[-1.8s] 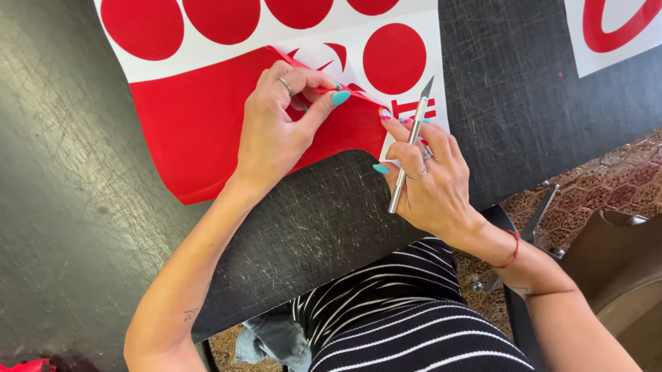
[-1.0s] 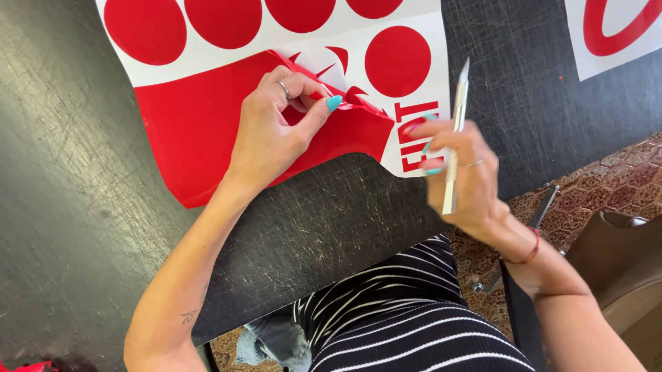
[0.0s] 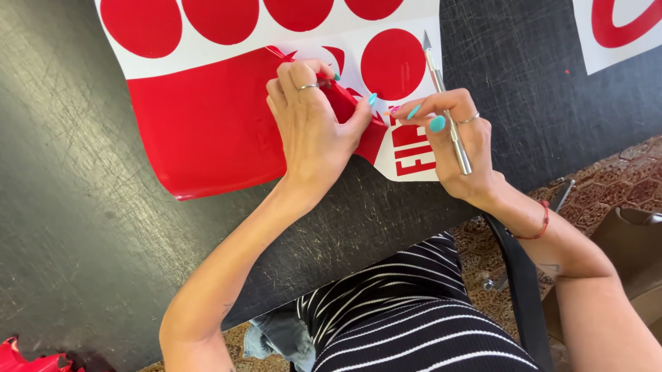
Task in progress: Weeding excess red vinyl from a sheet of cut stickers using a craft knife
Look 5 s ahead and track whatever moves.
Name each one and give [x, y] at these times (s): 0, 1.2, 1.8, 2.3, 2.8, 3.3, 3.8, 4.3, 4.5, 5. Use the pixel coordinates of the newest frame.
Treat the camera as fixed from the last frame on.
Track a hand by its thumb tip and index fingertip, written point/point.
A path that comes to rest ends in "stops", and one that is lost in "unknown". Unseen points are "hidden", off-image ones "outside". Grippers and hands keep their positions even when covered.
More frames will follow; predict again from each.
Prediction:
silver craft knife: [446, 103] [454, 86] [444, 85] [445, 85] [441, 92] stops
left hand: [359, 99]/[326, 82] [342, 118]/[330, 77] [340, 119]/[327, 76] [333, 121]/[325, 76] stops
right hand: [436, 123]/[420, 110] [417, 97]/[445, 86] [408, 91]/[437, 80] [407, 94]/[435, 83] [403, 102]/[433, 91] [407, 99]/[432, 83] stops

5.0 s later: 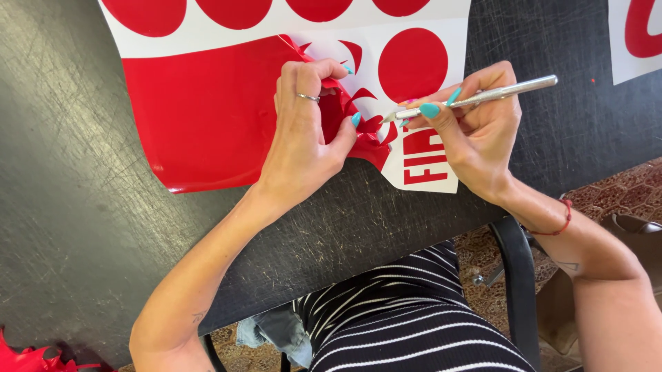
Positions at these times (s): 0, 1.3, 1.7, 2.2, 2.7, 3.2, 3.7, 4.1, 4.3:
silver craft knife: [469, 100] [466, 104] [463, 104] [468, 107] [464, 116] [479, 112] [478, 113] [459, 126] [466, 121]
red and white vinyl sticker sheet: [287, 59] [284, 61] [283, 62] [288, 63] [291, 67] [300, 71] [295, 72] stops
left hand: [349, 121]/[342, 75] [348, 127]/[340, 78] [347, 127]/[343, 78] [342, 126]/[340, 80] [339, 129]/[339, 65] [344, 129]/[320, 41] [349, 134]/[336, 59] [370, 166]/[377, 148] [358, 156]/[366, 152]
right hand: [429, 102]/[462, 96] [428, 105]/[459, 99] [424, 109]/[455, 102] [433, 113]/[467, 106] [424, 121]/[456, 112] [435, 116]/[467, 109] [436, 115]/[470, 108] [413, 138]/[448, 129] [427, 126]/[455, 122]

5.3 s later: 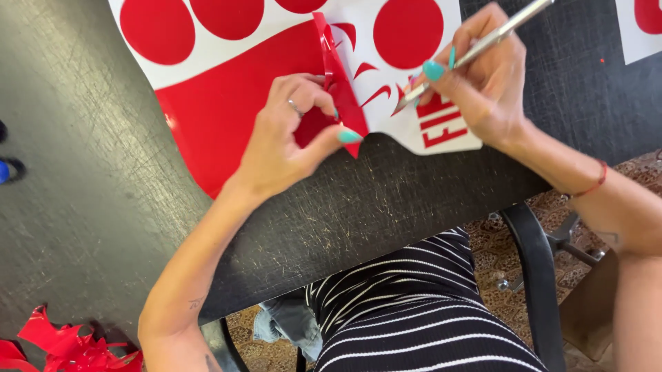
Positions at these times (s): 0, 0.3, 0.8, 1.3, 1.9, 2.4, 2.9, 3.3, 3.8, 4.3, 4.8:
silver craft knife: [474, 54] [455, 58] [445, 60] [445, 78] [446, 86] [444, 86] [444, 86] [439, 89] [445, 88] [393, 148] [431, 132]
red and white vinyl sticker sheet: [300, 50] [296, 56] [291, 48] [288, 52] [288, 53] [288, 53] [289, 53] [285, 51] [280, 50] stops
left hand: [351, 136]/[332, 118] [348, 122]/[332, 109] [338, 115]/[338, 93] [349, 114]/[344, 91] [350, 114]/[343, 92] [347, 112]/[343, 92] [348, 113]/[344, 90] [330, 122]/[331, 94] [312, 122]/[315, 97] [323, 119]/[336, 84] [343, 104]/[331, 75]
right hand: [427, 65]/[455, 56] [412, 65]/[439, 53] [402, 72]/[431, 58] [397, 88]/[430, 73] [398, 92]/[431, 80] [397, 91]/[431, 85] [396, 93]/[429, 84] [394, 92]/[425, 86] [405, 97]/[434, 83] [355, 170]/[375, 145] [418, 137]/[394, 117]

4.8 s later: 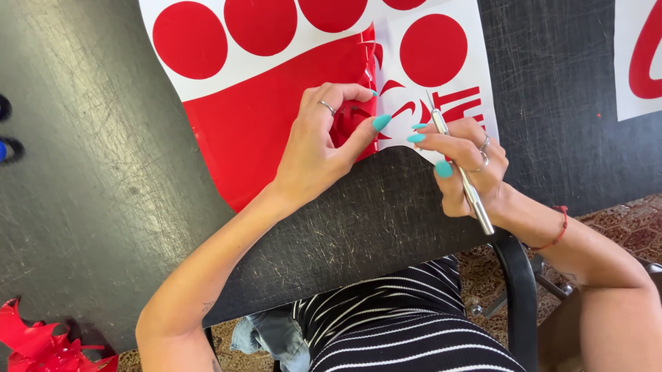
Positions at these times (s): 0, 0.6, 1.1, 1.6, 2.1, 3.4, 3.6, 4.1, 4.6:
silver craft knife: [458, 163] [411, 165] [410, 169] [415, 168] [412, 165] [400, 139] [401, 95] [408, 105] [401, 109]
left hand: [380, 126]/[371, 98] [364, 107]/[388, 99] [368, 112]/[380, 91] [357, 133]/[363, 100] [351, 137]/[351, 106] [322, 153]/[336, 95] [333, 156]/[341, 77] [333, 151]/[317, 76] [343, 153]/[312, 98]
right hand: [447, 167]/[423, 145] [375, 189]/[397, 166] [372, 191]/[396, 172] [383, 185]/[402, 171] [380, 182]/[399, 167] [368, 154]/[389, 139] [369, 124]/[393, 109] [375, 118]/[399, 117] [370, 123]/[392, 120]

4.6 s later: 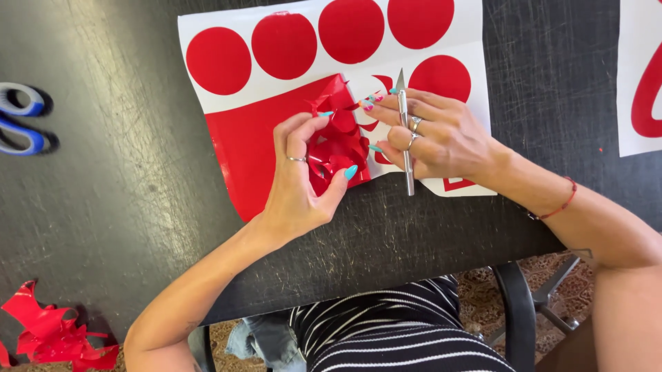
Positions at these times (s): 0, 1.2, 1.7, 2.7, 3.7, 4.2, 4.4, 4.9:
silver craft knife: [405, 132] [399, 138] [398, 138] [395, 133] [402, 133] [415, 175] [415, 180] [410, 180]
red and white vinyl sticker sheet: [341, 98] [341, 102] [341, 100] [345, 95] [340, 96] [332, 100] stops
left hand: [349, 169]/[324, 117] [343, 174]/[326, 127] [339, 180]/[345, 107] [334, 165]/[357, 100] [339, 186]/[324, 132] [331, 184]/[313, 132] [321, 179]/[315, 128] [300, 158]/[286, 104]
right hand: [376, 143]/[396, 141] [374, 150]/[388, 143] [376, 150]/[386, 147] [380, 144]/[385, 140] [382, 139]/[390, 139] [397, 180]/[409, 178] [390, 193]/[411, 183] [388, 191]/[412, 185]

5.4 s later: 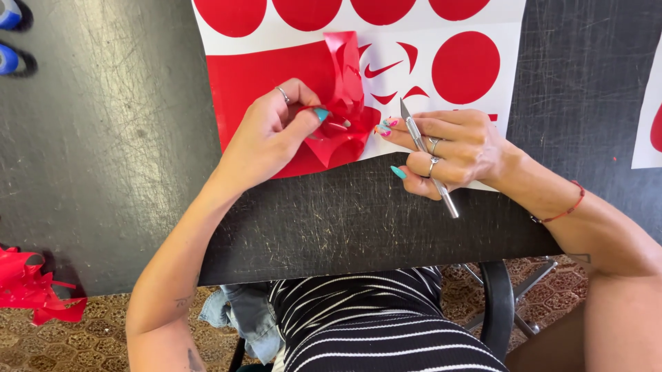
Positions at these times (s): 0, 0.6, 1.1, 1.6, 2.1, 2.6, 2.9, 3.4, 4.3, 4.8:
silver craft knife: [427, 158] [425, 148] [424, 158] [431, 143] [436, 168] [423, 178] [417, 178] [407, 184] stops
red and white vinyl sticker sheet: [355, 57] [352, 59] [350, 65] [349, 70] [350, 71] [352, 68] stops
left hand: [316, 117]/[324, 116] [307, 116]/[318, 118] [290, 126]/[296, 122] [279, 141]/[312, 85] [305, 157]/[338, 125] [349, 149]/[330, 125] [345, 154]/[337, 120] [350, 155]/[349, 125] [349, 155]/[349, 123] [348, 162]/[344, 121]
right hand: [398, 166]/[425, 163] [397, 161]/[408, 149] [391, 170]/[413, 157] [412, 170]/[400, 127] [403, 146]/[407, 144] [393, 156]/[396, 156] [391, 158]/[392, 160] [388, 160]/[390, 169] stops

